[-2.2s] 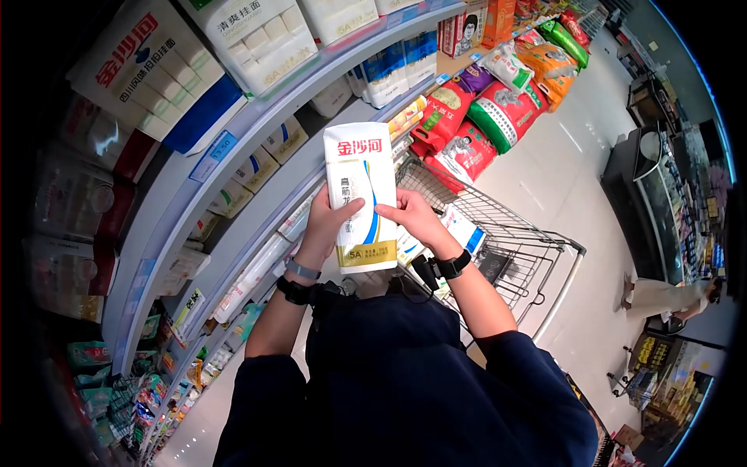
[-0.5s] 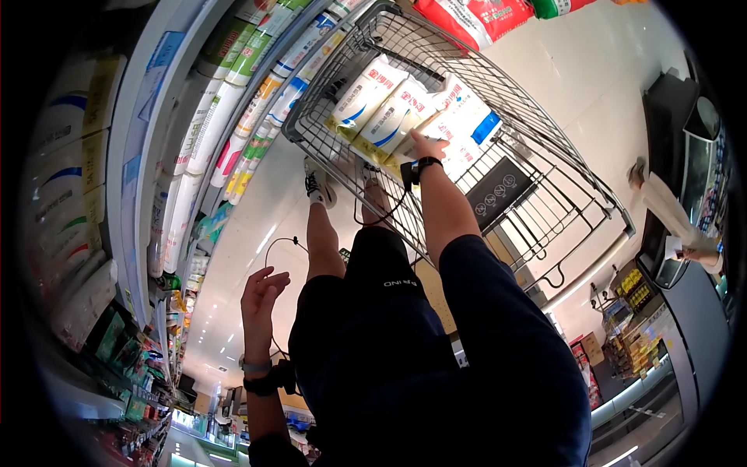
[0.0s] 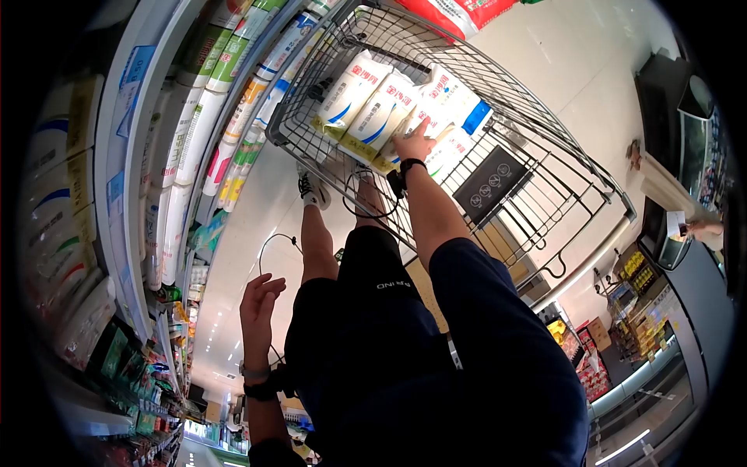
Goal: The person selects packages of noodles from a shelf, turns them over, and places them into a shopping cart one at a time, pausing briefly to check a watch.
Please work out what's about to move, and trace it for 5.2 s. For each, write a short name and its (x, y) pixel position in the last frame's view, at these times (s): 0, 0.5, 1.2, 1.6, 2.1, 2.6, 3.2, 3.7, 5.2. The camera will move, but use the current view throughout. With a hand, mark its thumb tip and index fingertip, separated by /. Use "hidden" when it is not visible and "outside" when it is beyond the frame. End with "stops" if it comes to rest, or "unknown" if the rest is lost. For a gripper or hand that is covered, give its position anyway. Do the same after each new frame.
white noodle pack with gold base and blue swoosh: (411, 132) (417, 163) stops
white noodle pack with blue middle band: hidden hidden hidden hidden (146, 394) (150, 377) (150, 271) (323, 53) (391, 50)
left hand: (271, 288)/(269, 271) (239, 289)/(233, 270) unknown
right hand: (394, 136)/(431, 116) (420, 112)/(443, 109) (536, 218)/(529, 200) (550, 214)/(542, 194) (480, 140)/(459, 127) (340, 161)/(318, 132) (174, 397)/(150, 348) (344, 140)/(326, 77) outside

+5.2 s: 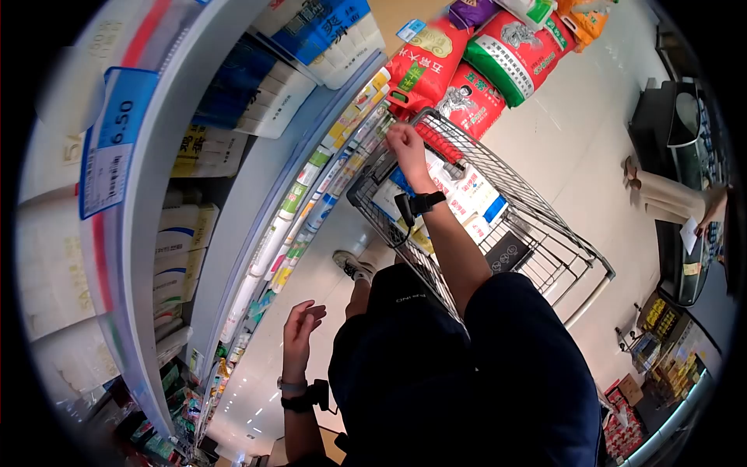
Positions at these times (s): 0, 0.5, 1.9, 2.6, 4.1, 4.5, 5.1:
white noodle pack with blue middle band: (327, 33) (323, 45) (325, 324) (486, 211) hidden hidden hidden
white noodle pack with navy base: (76, 393) (76, 393) (76, 393) (76, 393) (76, 393) (76, 393) (77, 411)
left hand: (309, 310)/(312, 298) (273, 314)/(276, 297) (315, 358)/(316, 340) (338, 336)/(340, 324) unknown
right hand: (389, 130)/(389, 126) (334, 54)/(336, 17) (333, 357)/(326, 343) (486, 213)/(493, 205) unknown

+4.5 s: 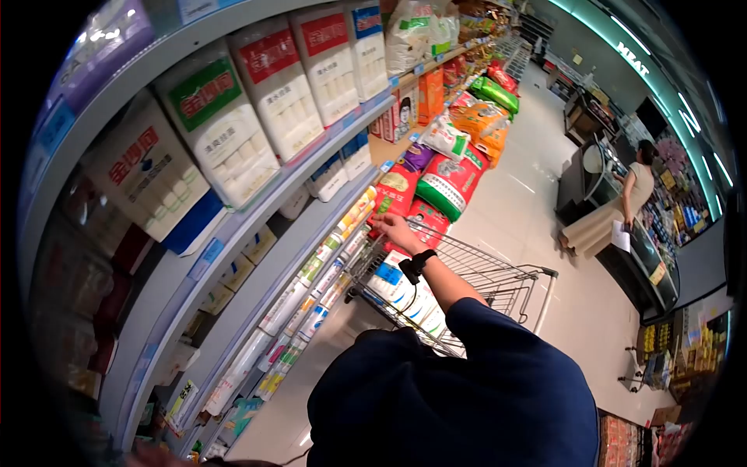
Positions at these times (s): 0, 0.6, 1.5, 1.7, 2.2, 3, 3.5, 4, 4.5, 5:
white noodle pack with navy base: (155, 175) (158, 183) (293, 244) (352, 248) (434, 265) (438, 324) stops
white noodle pack with green label: (222, 126) (222, 126) (222, 126) (222, 126) (222, 126) (222, 126) (222, 126) (219, 130) (298, 124) (353, 207)
left hand: (143, 462)/(111, 421) (165, 214)/(142, 226) (298, 272)/(288, 255) (355, 264)/(349, 248) (396, 263)/(385, 247) (373, 317)/(370, 308) (275, 254)/(269, 240) (229, 148)/(199, 158) (262, 170)/(239, 155) (359, 223)/(352, 211)
right hand: (369, 214)/(364, 208) (268, 243)/(252, 235) (325, 247)/(319, 238) (381, 246)/(376, 244) (443, 262)/(442, 259) (442, 323)/(443, 326) (414, 261)/(412, 261) (372, 227)/(366, 224) (339, 191)/(338, 146) (373, 218)/(364, 209)

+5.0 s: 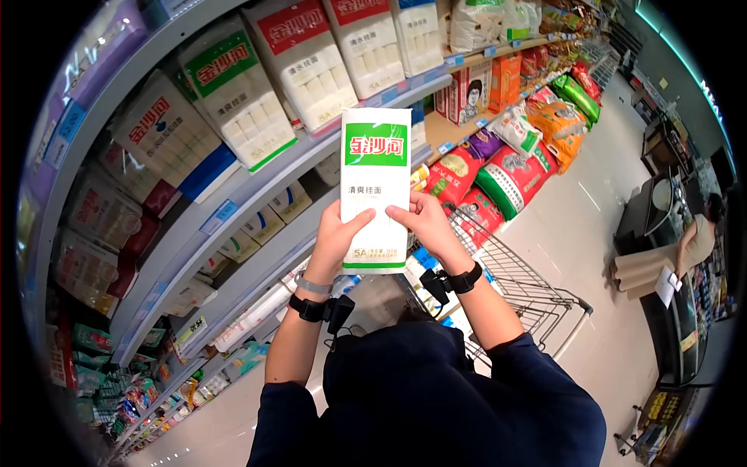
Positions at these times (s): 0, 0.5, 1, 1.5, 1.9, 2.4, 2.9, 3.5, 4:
white noodle pack with green label: (376, 189) (439, 223) (459, 297) (446, 288) stops
white noodle pack with green label: (239, 96) (239, 96) (239, 96) (239, 96) (239, 96) (244, 99) (355, 187) (390, 223) (421, 221)
left hand: (374, 209)/(372, 195) (433, 233)/(431, 226) (376, 261)/(375, 260) (366, 263)/(365, 260) (316, 203)/(313, 192) (248, 109)/(231, 113) (321, 182)/(328, 170) (364, 220)/(373, 206) (385, 219)/(397, 205)
right hand: (390, 207)/(385, 194) (447, 232)/(440, 228) (459, 294)/(457, 296) (446, 318)/(445, 325) (453, 287)/(452, 286) (444, 249)/(442, 249) (416, 199)/(417, 172) (390, 223)/(381, 186) (417, 222)/(410, 194)

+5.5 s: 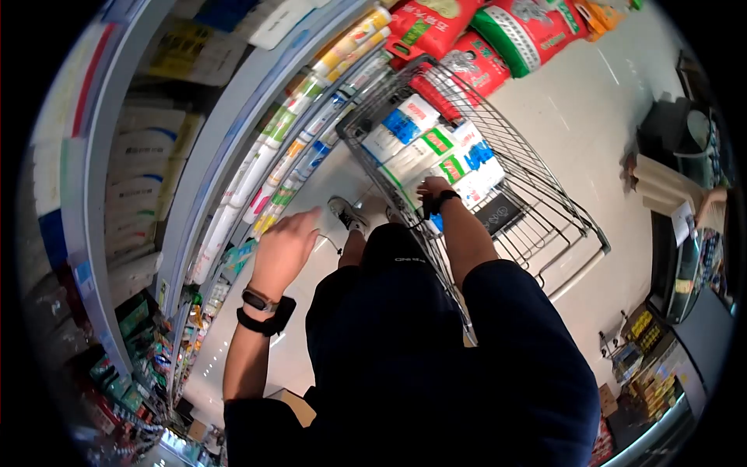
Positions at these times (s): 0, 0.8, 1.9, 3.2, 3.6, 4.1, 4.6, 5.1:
white noodle pack with navy base: hidden hidden hidden (407, 143) (397, 124) (409, 132) stops
left hand: (310, 228)/(317, 210) (193, 278)/(191, 280) unknown
right hand: (422, 173)/(421, 173) (443, 152)/(440, 150) (335, 94)/(334, 87) (415, 138)/(417, 133) (402, 127)/(408, 128) (425, 152)/(425, 156) (435, 115)/(431, 112) (253, 223)/(264, 65)

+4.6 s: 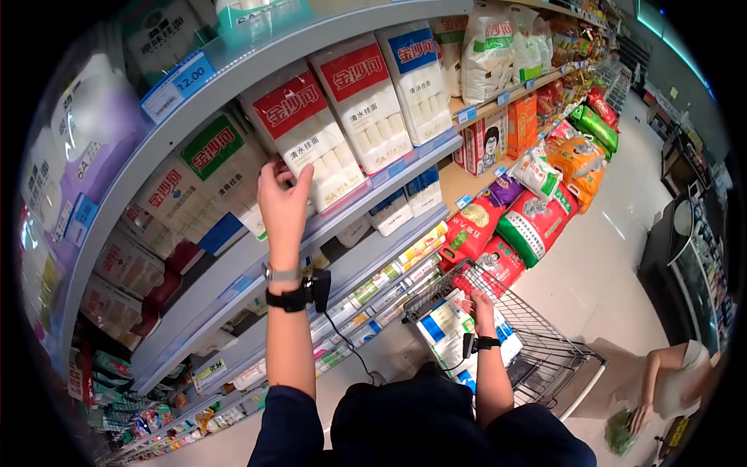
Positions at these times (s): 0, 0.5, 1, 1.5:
white noodle pack with red label: (306, 138) (413, 235) (407, 267) (456, 302)
left hand: (307, 168)/(288, 158) (365, 241)/(363, 223) (406, 279)/(399, 261) (458, 328)/(455, 316)
right hand: (474, 290)/(471, 289) (430, 285)/(446, 243) (416, 295)/(413, 278) (451, 332)/(469, 299)

